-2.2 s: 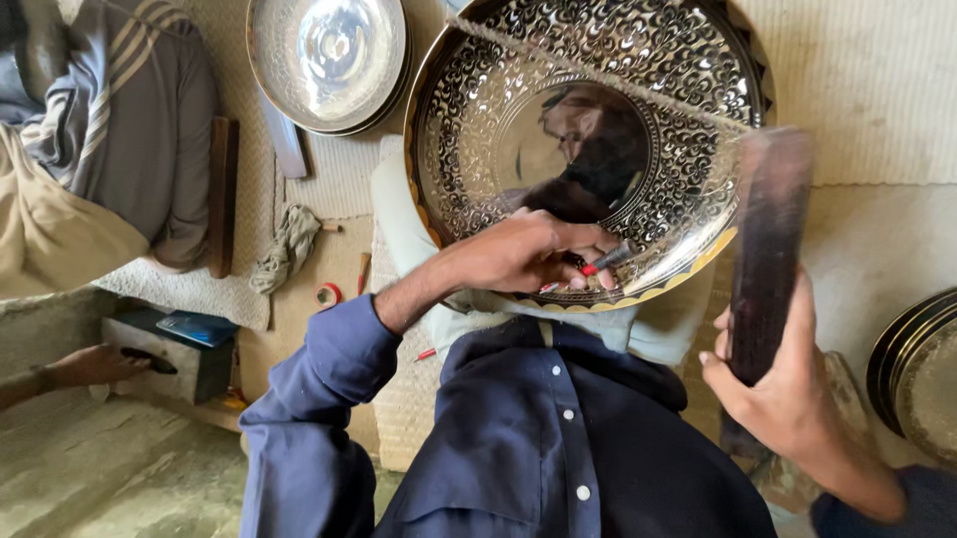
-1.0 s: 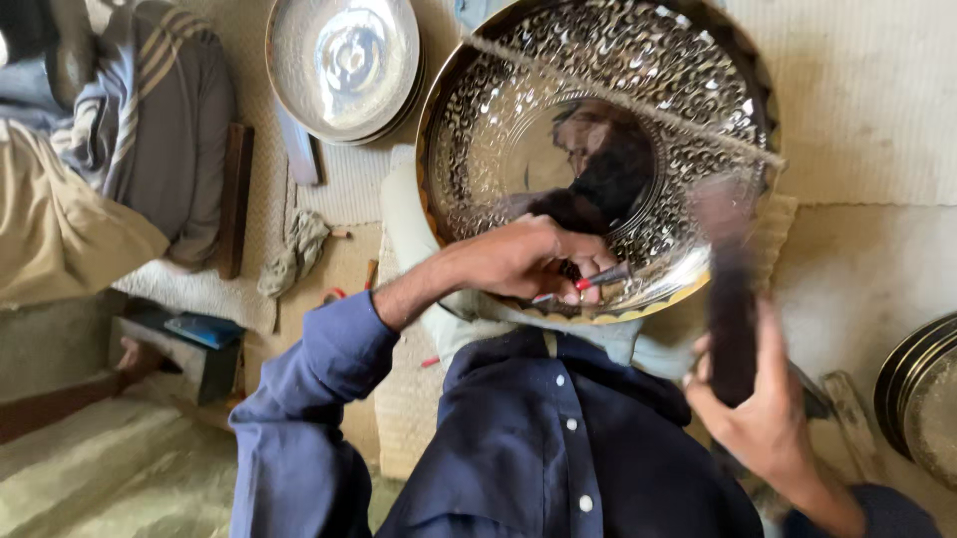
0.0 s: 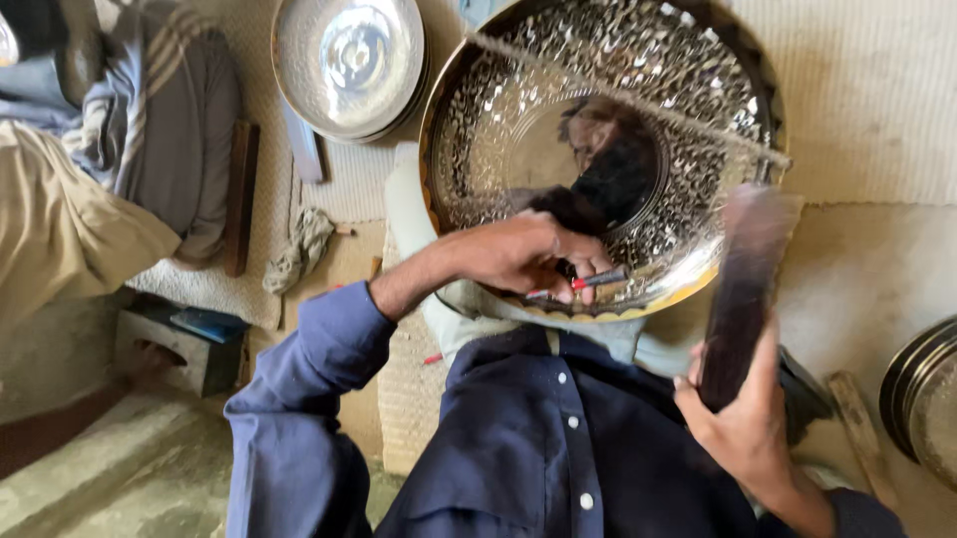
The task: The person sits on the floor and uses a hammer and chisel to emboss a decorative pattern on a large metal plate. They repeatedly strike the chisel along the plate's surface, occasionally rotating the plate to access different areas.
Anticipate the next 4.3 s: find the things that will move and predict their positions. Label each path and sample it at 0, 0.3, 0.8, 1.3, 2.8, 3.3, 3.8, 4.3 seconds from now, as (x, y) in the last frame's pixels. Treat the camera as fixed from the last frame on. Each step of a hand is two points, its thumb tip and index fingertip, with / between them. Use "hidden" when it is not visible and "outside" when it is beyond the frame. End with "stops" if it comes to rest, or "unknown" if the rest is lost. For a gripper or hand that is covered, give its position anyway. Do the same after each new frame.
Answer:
large ornate engraved metal plate: (603, 149) (603, 149) (603, 149) (603, 149) (603, 149) (603, 149) (603, 149) (590, 172)
small metal chisel with red band: (580, 282) (580, 282) (579, 286) (573, 283) (565, 281) (560, 281) (463, 117) (415, 117)
dark wooden mallet stick: (737, 317) (711, 328) (690, 335) (673, 341) (652, 337) (649, 337) (779, 373) (700, 398)
left hand: (566, 299)/(614, 284) (560, 292)/(613, 279) (564, 303)/(606, 291) (561, 301)/(602, 288) (553, 291)/(589, 283) (547, 296)/(590, 288) (455, 163)/(477, 86) (433, 112)/(400, 133)
right hand: (683, 377)/(765, 302) (677, 383)/(730, 311) (674, 389)/(720, 317) (666, 387)/(701, 320) (656, 395)/(684, 326) (648, 398)/(678, 328) (703, 366)/(739, 359) (723, 405)/(724, 356)

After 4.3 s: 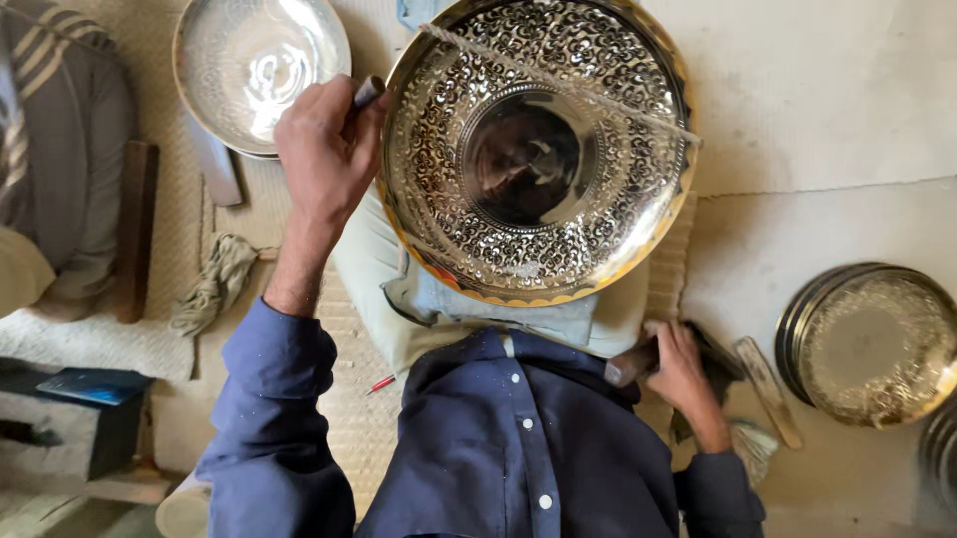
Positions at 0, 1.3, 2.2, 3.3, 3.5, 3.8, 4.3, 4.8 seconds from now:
large ornate engraved metal plate: (538, 146) (554, 127) (551, 137) (509, 156) stops
small metal chisel with red band: (360, 102) (411, 19) (408, 80) (591, 229) (595, 227) (598, 227) stops
dark wooden mallet stick: (634, 363) (652, 374) (652, 374) (719, 296) (817, 235) (882, 204) (831, 138) (774, 159)
left hand: (379, 96)/(346, 118) (431, 26)/(406, 50) (409, 66)/(403, 68) (606, 246)/(596, 202) (612, 245)/(597, 188) stops
right hand: (653, 366)/(650, 322) (732, 72)/(729, 72) (745, 52)/(722, 61) (687, 334)/(707, 323) (758, 332)/(797, 285) (771, 327)/(810, 236) (788, 265)/(822, 168) (799, 242)/(749, 156)

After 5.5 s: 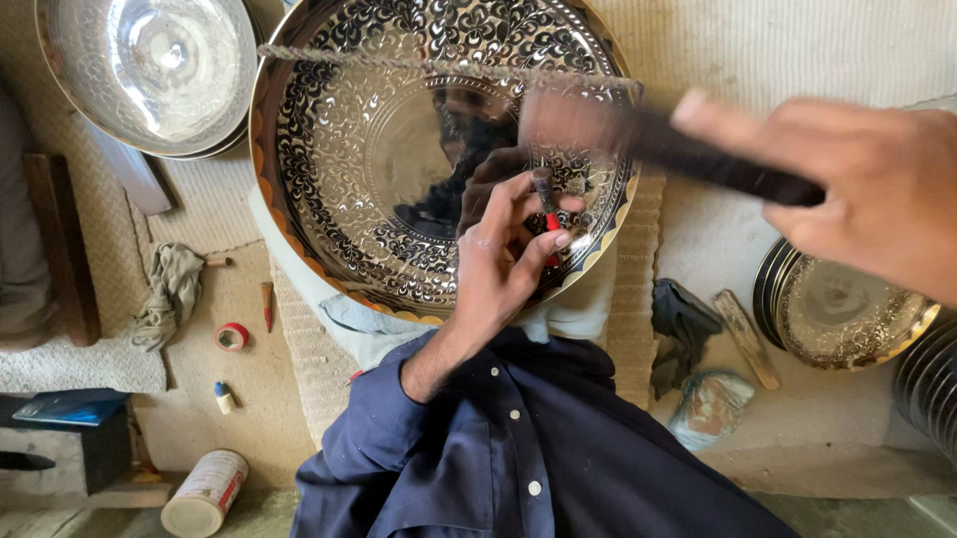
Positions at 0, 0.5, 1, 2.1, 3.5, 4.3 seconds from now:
small metal chisel with red band: (552, 220) (551, 222) (552, 225) (553, 229) (552, 238) (552, 242)
dark wooden mallet stick: (715, 161) (698, 180) (697, 192) (723, 159) (725, 170) (683, 228)
left hand: (562, 231)/(539, 180) (567, 234)/(537, 181) (566, 235)/(538, 182) (561, 243)/(545, 186) (555, 253)/(552, 198) (554, 256)/(554, 200)
right hand: (767, 198)/(687, 122) (761, 213)/(692, 131) (754, 218)/(696, 128) (740, 233)/(695, 133) (733, 237)/(699, 135) (712, 268)/(694, 156)

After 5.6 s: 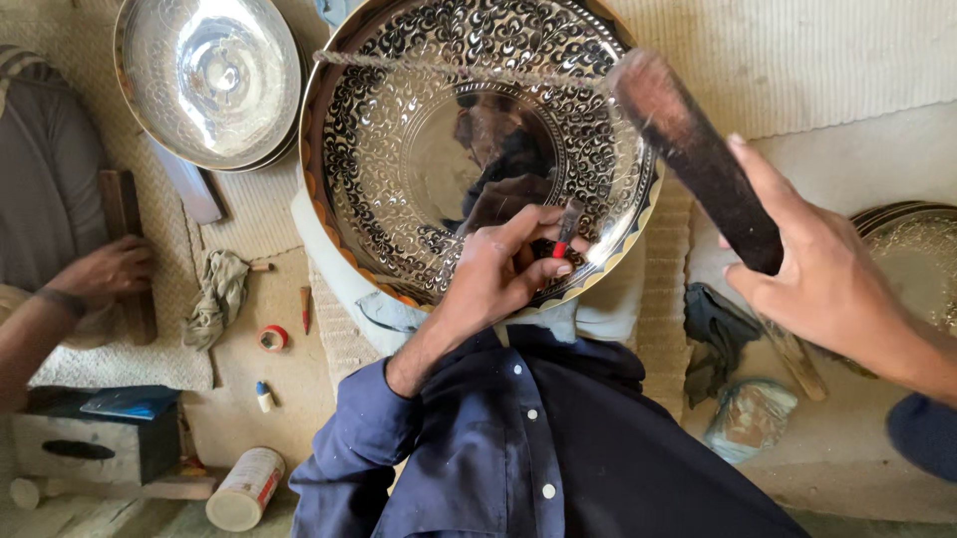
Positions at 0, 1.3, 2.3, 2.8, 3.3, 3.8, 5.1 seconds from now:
dark wooden mallet stick: (718, 187) (674, 236) (725, 252) (692, 233) (696, 219) (699, 209) (659, 240)
left hand: (561, 268)/(564, 218) (556, 267)/(560, 218) (560, 260)/(556, 199) (560, 260)/(558, 201) (556, 259)/(562, 200) (552, 260)/(558, 204) (549, 265)/(555, 215)
right hand: (738, 268)/(723, 146) (713, 279)/(686, 187) (683, 303)/(744, 225) (707, 285)/(713, 196) (716, 276)/(708, 170) (714, 275)/(712, 163) (705, 292)/(673, 203)

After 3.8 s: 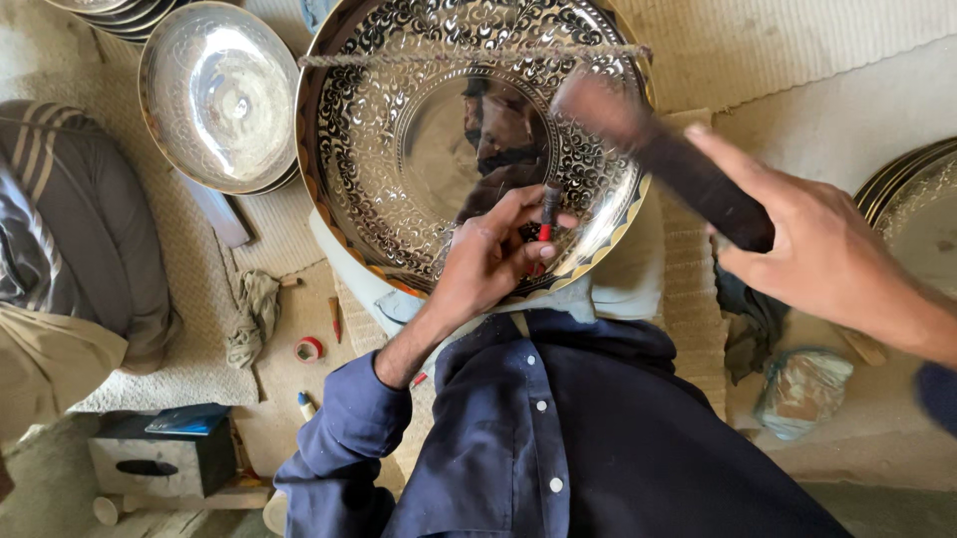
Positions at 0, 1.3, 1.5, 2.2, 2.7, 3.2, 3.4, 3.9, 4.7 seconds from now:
small metal chisel with red band: (546, 232) (541, 234) (541, 234) (536, 240) (537, 239) (536, 239) (535, 241) (530, 241) (526, 244)
dark wooden mallet stick: (695, 179) (662, 216) (704, 180) (694, 197) (696, 196) (697, 195) (675, 223) (665, 217) (696, 203)
left hand: (548, 250)/(547, 191) (546, 254)/(545, 203) (540, 255)/(546, 200) (538, 258)/(547, 201) (537, 256)/(549, 201) (535, 259)/(547, 208) (531, 258)/(548, 206) (529, 256)/(545, 199) (522, 263)/(539, 214)
right hand: (721, 247)/(702, 128) (718, 266)/(671, 176) (695, 249)/(710, 109) (701, 269)/(701, 139) (696, 270)/(703, 143) (691, 274)/(714, 148) (706, 294)/(711, 174) (692, 292)/(700, 167) (681, 285)/(709, 156)

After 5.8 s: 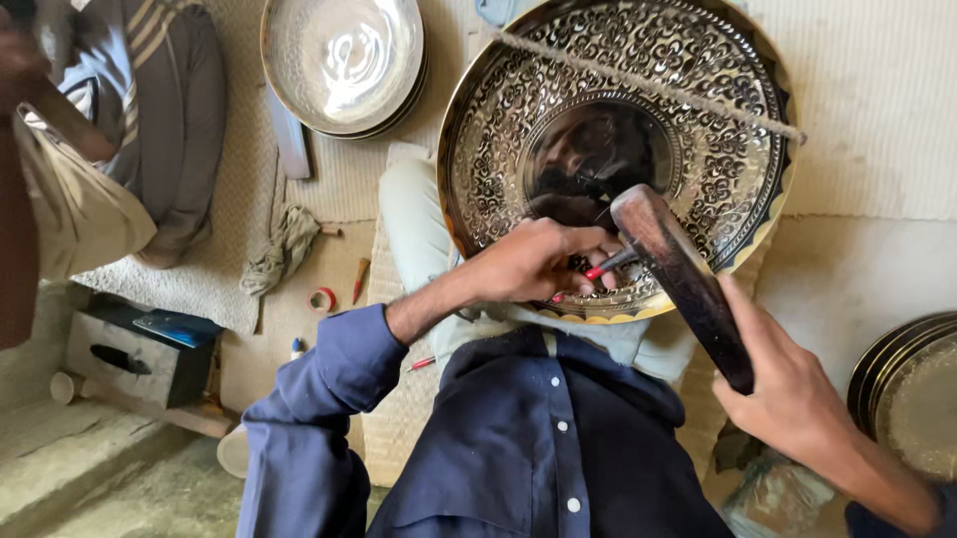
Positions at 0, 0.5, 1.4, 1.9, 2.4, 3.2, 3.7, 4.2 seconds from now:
small metal chisel with red band: (597, 272) (596, 271) (592, 270) (590, 269) (587, 274) (583, 270) stops
dark wooden mallet stick: (698, 305) (699, 305) (759, 292) (753, 296) (737, 310) (720, 314) (714, 320) (712, 321)
left hand: (588, 281)/(629, 243) (592, 283)/(628, 244) (578, 289)/(617, 262) (574, 284)/(620, 258) (573, 287)/(617, 267) (571, 293)/(608, 277) (565, 294)/(601, 280) (564, 296)/(596, 288)
right hand: (715, 377)/(732, 275) (711, 381)/(735, 274) (706, 365)/(777, 279) (699, 367)/(782, 279) (684, 376)/(763, 288) (672, 382)/(740, 302) (666, 381)/(731, 308) (660, 383)/(730, 308)

